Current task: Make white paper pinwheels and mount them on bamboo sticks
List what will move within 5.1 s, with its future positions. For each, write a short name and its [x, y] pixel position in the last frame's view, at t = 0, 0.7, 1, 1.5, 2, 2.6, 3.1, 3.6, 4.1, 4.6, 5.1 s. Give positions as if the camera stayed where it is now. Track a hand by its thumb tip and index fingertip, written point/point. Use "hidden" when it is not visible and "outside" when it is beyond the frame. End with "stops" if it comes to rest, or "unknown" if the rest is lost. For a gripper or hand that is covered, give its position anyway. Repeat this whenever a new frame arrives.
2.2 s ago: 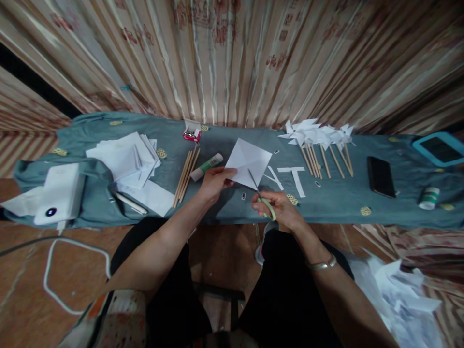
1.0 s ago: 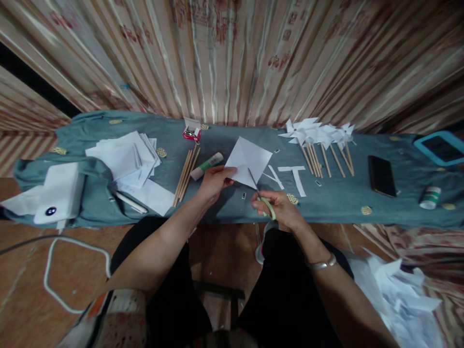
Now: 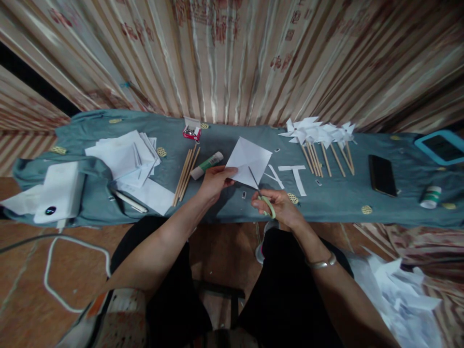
white paper square: [248, 161] [248, 162] [241, 160] [242, 171] [240, 173] [242, 176] [236, 178] stops
green-handled scissors: [262, 196] [261, 196] [259, 198] [272, 184] [272, 180] [274, 182] stops
left hand: [239, 170]/[236, 171] [240, 170]/[236, 171] [235, 169]/[230, 168] [235, 175]/[232, 175] [234, 181]/[232, 183] [225, 189]/[227, 190] [231, 200]/[237, 192] [230, 200]/[236, 195] [229, 201]/[235, 196] [226, 203]/[232, 201] [226, 202]/[231, 195]
right hand: [249, 204]/[254, 206] [248, 207]/[253, 205] [248, 211]/[254, 211] [266, 191]/[276, 186] [268, 186]/[279, 183] [270, 187]/[281, 185] [271, 192]/[280, 184] [272, 192]/[280, 185] [244, 185]/[240, 174] stops

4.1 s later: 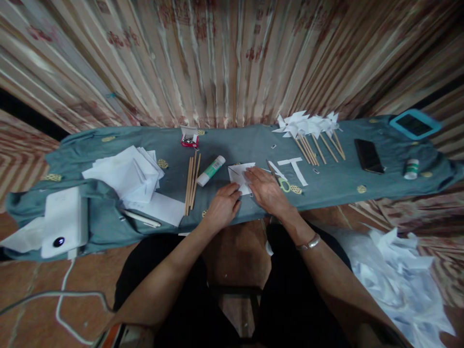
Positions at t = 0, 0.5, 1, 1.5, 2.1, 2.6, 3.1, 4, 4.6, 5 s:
green and white glue stick: [211, 171] [211, 171] [211, 171] [211, 171] [211, 171] [211, 171] [211, 171] [211, 171] [213, 170] [237, 168]
left hand: [238, 202]/[242, 196] [236, 204]/[240, 201] [236, 203]/[239, 196] [236, 206]/[238, 202] [232, 199]/[231, 202] [232, 196]/[231, 198] [227, 193]/[228, 196] [230, 191]/[233, 185] [211, 179]/[211, 166] [233, 177]/[235, 169]

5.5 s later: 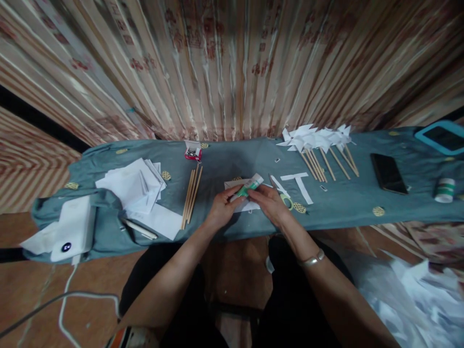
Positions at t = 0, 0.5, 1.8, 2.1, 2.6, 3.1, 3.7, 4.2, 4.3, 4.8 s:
left hand: [245, 198]/[246, 187] [246, 201]/[245, 195] [239, 209]/[242, 204] stops
right hand: [247, 190]/[244, 188] [256, 180]/[258, 184] [241, 192]/[248, 185] [238, 191]/[247, 185] [235, 192]/[244, 183] [234, 194]/[241, 186] [237, 192]/[244, 188] [238, 190]/[247, 186] [237, 190]/[246, 185] [236, 194]/[243, 186]

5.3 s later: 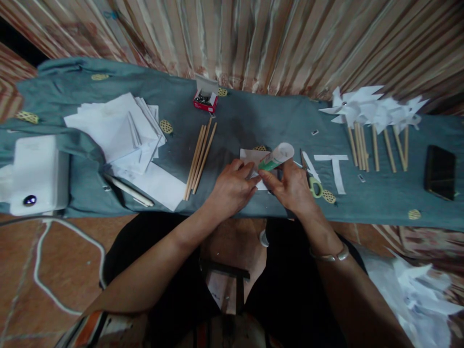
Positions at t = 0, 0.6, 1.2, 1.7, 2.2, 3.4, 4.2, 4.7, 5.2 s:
green and white glue stick: [274, 159] [275, 160] [280, 157] [297, 151] [282, 154] [273, 161] [228, 140] [229, 144] [228, 146]
left hand: [255, 186]/[259, 178] [255, 186]/[259, 178] [256, 186]/[259, 179] [247, 178]/[257, 158] [256, 173]/[254, 150] [258, 178]/[264, 153] [220, 153]/[219, 140] [236, 171]/[233, 146] [253, 188]/[255, 184]
right hand: [260, 169]/[266, 164] [262, 170]/[269, 160] [261, 164]/[271, 156] [288, 148]/[286, 154] [282, 152]/[277, 158] [264, 162]/[265, 165] [274, 163]/[274, 157] [282, 176]/[274, 166] [274, 184]/[264, 174]

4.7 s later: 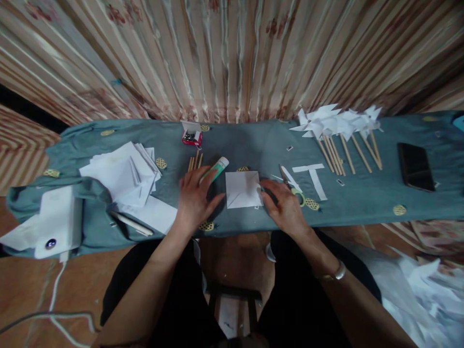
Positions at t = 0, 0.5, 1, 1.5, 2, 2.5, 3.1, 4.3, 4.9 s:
left hand: [224, 194]/[218, 173] [240, 206]/[242, 202] [245, 205]/[245, 203] [245, 214]/[247, 212] [247, 215]/[246, 213] [247, 218]/[250, 212] stops
right hand: [263, 193]/[257, 185] [259, 200]/[249, 192] [259, 207]/[251, 193] [257, 210]/[255, 206] [251, 202]/[249, 203] [250, 202]/[249, 204] [252, 201]/[250, 203] [250, 202]/[244, 202] [253, 205]/[247, 201]

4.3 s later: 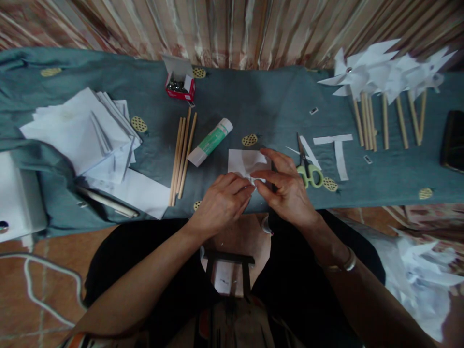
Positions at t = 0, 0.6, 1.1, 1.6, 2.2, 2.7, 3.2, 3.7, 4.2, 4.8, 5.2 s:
left hand: [251, 195]/[254, 191] [252, 196]/[256, 189] [251, 196]/[255, 190] [251, 195]/[255, 190] [252, 195]/[255, 189] [252, 195]/[256, 186] [250, 197]/[253, 192] [250, 198]/[253, 194] [252, 198]/[253, 189] [234, 190]/[243, 184] [246, 196]/[251, 188]
right hand: [257, 180]/[248, 179] [260, 183]/[253, 178] [258, 182]/[254, 180] [259, 182]/[253, 180] [257, 182]/[250, 180] [259, 181]/[253, 174] [266, 187]/[258, 189] [276, 197]/[273, 206] [274, 195]/[260, 191] [277, 199]/[266, 189] [273, 198]/[266, 187]

